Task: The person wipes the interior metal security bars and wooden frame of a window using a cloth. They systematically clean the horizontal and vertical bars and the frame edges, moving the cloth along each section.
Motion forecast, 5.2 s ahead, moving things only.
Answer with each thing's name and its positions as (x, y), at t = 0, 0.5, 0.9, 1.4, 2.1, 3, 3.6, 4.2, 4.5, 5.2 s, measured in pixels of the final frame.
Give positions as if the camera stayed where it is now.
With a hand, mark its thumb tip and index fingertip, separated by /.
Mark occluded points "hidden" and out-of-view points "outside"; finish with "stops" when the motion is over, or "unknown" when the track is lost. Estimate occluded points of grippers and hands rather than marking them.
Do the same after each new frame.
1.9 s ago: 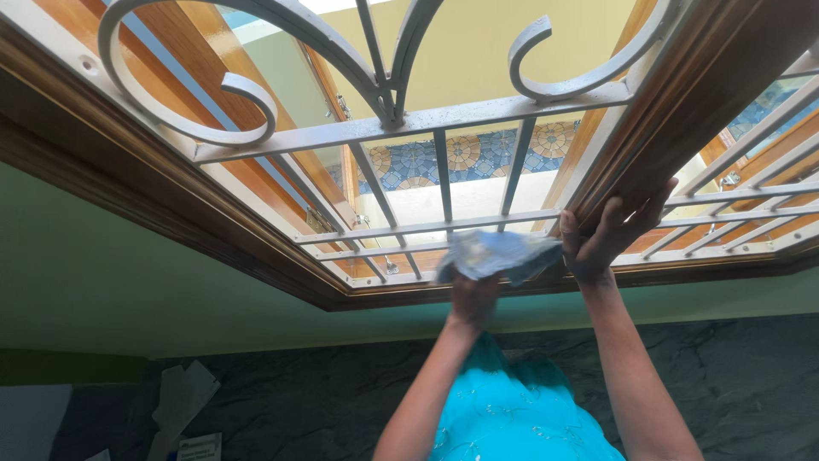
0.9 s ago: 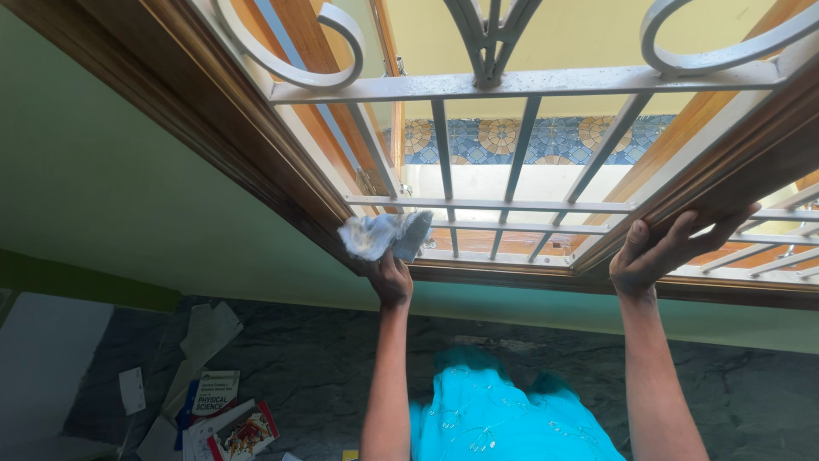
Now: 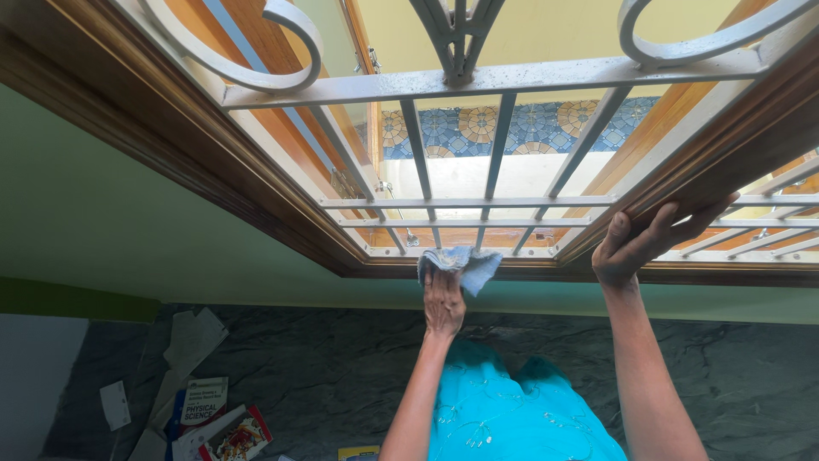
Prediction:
light blue cleaning cloth: (461, 266) (423, 257) (468, 271) (466, 265) (501, 267) (509, 261) (510, 261) (504, 260) (504, 254) (475, 276)
left hand: (456, 282)/(456, 263) (441, 272)/(429, 248) (470, 293)/(468, 264) (472, 286)/(469, 260) (506, 287)/(507, 262) (510, 291)/(514, 258) (516, 297)/(510, 260) (507, 294)/(506, 256) (510, 281)/(506, 247) (459, 295)/(470, 272)
right hand: (628, 231)/(672, 214) (630, 234)/(675, 216) (628, 234)/(676, 216) (626, 237)/(673, 221) (618, 234)/(663, 224) (526, 273)/(535, 241) (538, 287)/(540, 246) (538, 291)/(535, 249) (537, 276)/(534, 239) (509, 300)/(495, 282)

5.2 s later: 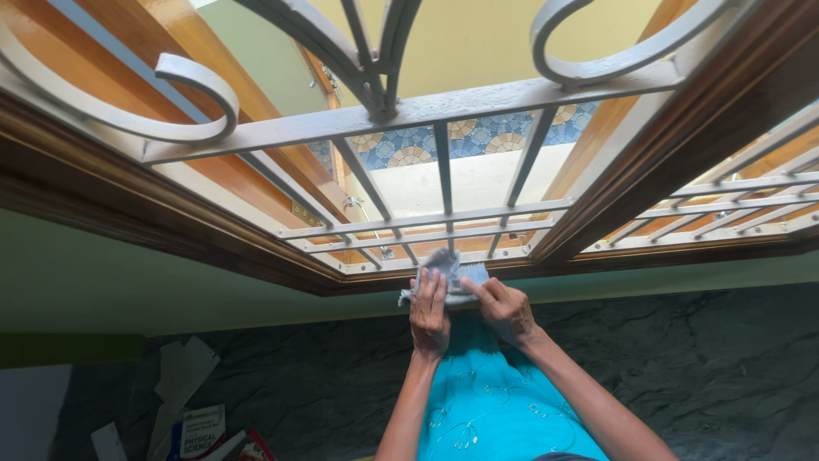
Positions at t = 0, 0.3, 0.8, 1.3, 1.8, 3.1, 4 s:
light blue cleaning cloth: (448, 279) (449, 268) (451, 265) (402, 288) (400, 287) (492, 286) (681, 225)
left hand: (434, 300)/(442, 275) (448, 301)/(438, 268) (443, 280)/(435, 247) (393, 295)/(377, 284) (392, 286)/(395, 263) (495, 293)/(478, 264) (519, 267)/(525, 247)
right hand: (484, 299)/(468, 283) (471, 291)/(465, 273) (466, 288)/(467, 266) (444, 304)/(447, 298) (445, 312)/(445, 308) (491, 287)/(507, 266) (610, 250)/(620, 241)

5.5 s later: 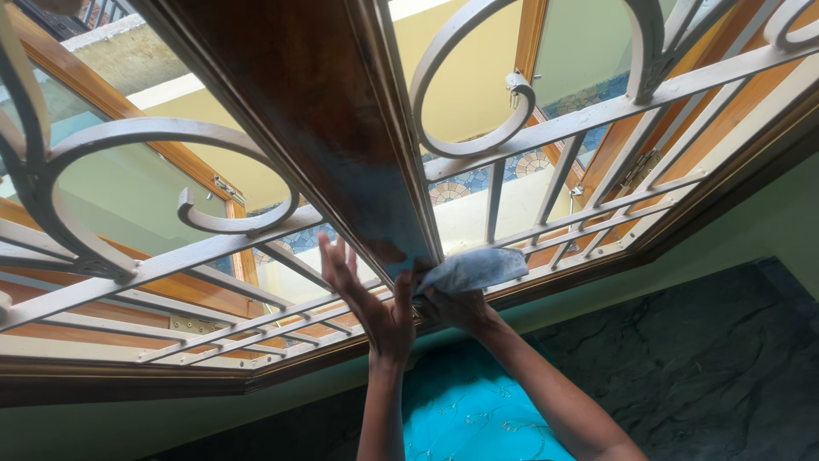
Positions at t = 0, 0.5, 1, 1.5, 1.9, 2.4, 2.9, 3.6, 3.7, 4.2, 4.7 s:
light blue cleaning cloth: (473, 271) (620, 213) (520, 250) (492, 258) (570, 236) (697, 204) (615, 230) (462, 282) (469, 279) (494, 268) (679, 225)
left hand: (402, 278)/(346, 254) (417, 263)/(353, 242) (420, 264)/(351, 243) (414, 265)/(351, 245) (411, 266)/(347, 246) (413, 267)/(348, 246) (415, 267)/(350, 243) (421, 267)/(350, 245) (421, 267)/(352, 244) (414, 267)/(349, 246) (411, 268)/(350, 249)
right hand: (422, 299)/(422, 284) (594, 224)/(619, 203) (485, 271)/(479, 265) (468, 274)/(463, 262) (542, 237)/(539, 229) (676, 202)/(680, 194) (594, 228)/(588, 226) (454, 297)/(445, 290) (461, 295)/(447, 288) (490, 284)/(481, 279) (654, 228)/(658, 214)

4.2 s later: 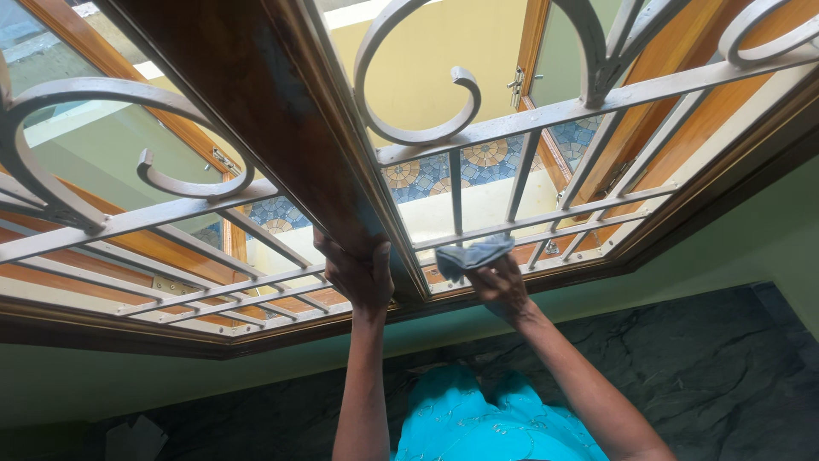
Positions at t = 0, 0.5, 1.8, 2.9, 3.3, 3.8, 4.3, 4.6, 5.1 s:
light blue cleaning cloth: (471, 256) (657, 227) (469, 255) (614, 243) (554, 256) (442, 289) (481, 283) (448, 254) (503, 244)
right hand: (466, 272)/(457, 266) (633, 229)/(638, 214) (440, 276)/(424, 270) (613, 236)/(610, 225) (528, 262)/(533, 247) (436, 290)/(434, 278) (455, 296)/(472, 285) (418, 264)/(412, 249) (473, 248)/(476, 239)

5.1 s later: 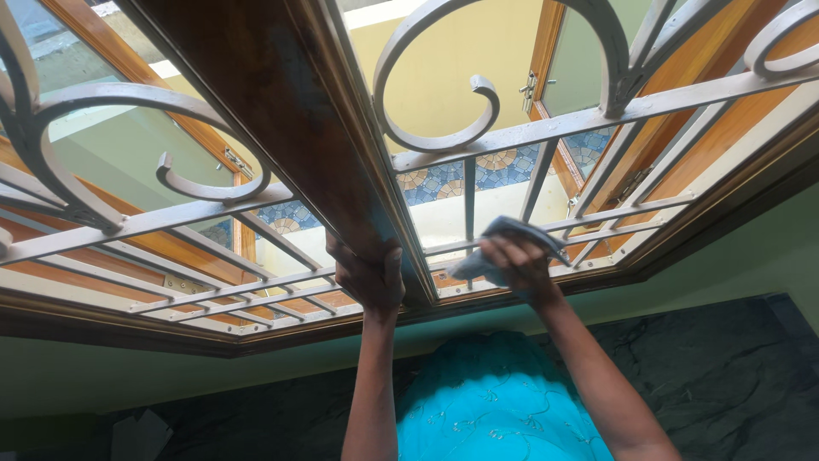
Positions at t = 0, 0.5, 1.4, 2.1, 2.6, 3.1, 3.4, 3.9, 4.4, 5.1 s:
light blue cleaning cloth: (509, 248) (648, 224) (460, 281) (507, 268) (621, 243) (592, 276) (594, 279) (556, 286) (564, 287) (511, 309)
left hand: (393, 250)/(333, 223) (388, 254)/(331, 227) (393, 255)/(332, 229) (391, 257)/(336, 231) (389, 256)/(333, 232) (386, 263)/(332, 237) (438, 283)/(395, 281) (492, 298)/(458, 280) (485, 306)/(464, 282) (486, 305)/(464, 282)
right hand: (480, 252)/(483, 244) (649, 209)/(649, 199) (440, 285)/(435, 276) (492, 275)/(485, 269) (633, 242)/(626, 230) (573, 280)/(581, 259) (581, 287)/(577, 273) (542, 296)/(549, 262) (538, 292)/(554, 256) (503, 294)/(511, 264)

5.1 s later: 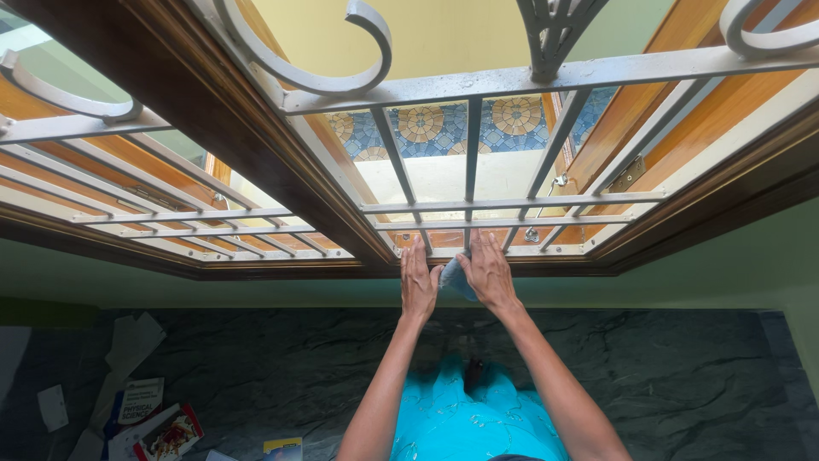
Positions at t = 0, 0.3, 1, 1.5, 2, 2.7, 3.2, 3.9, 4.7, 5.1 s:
light blue cleaning cloth: (463, 274) (461, 277) (445, 299) (435, 291) (400, 259) (428, 282) (442, 248) (487, 240) (476, 269) (557, 265)
left hand: (440, 265)/(422, 239) (463, 303)/(442, 270) (446, 285)/(443, 276) (407, 274)/(407, 265) (446, 264)/(412, 236) (433, 289)/(436, 263) (475, 246)/(456, 220) (504, 259)/(493, 223) (496, 286)/(498, 260) (568, 294)/(567, 261)
right hand: (459, 257)/(474, 228) (468, 276)/(467, 250) (465, 296)/(470, 292) (448, 294)/(446, 291) (597, 254)/(632, 239) (631, 234)/(693, 216) (631, 238)/(689, 223) (635, 240)/(694, 227) stops

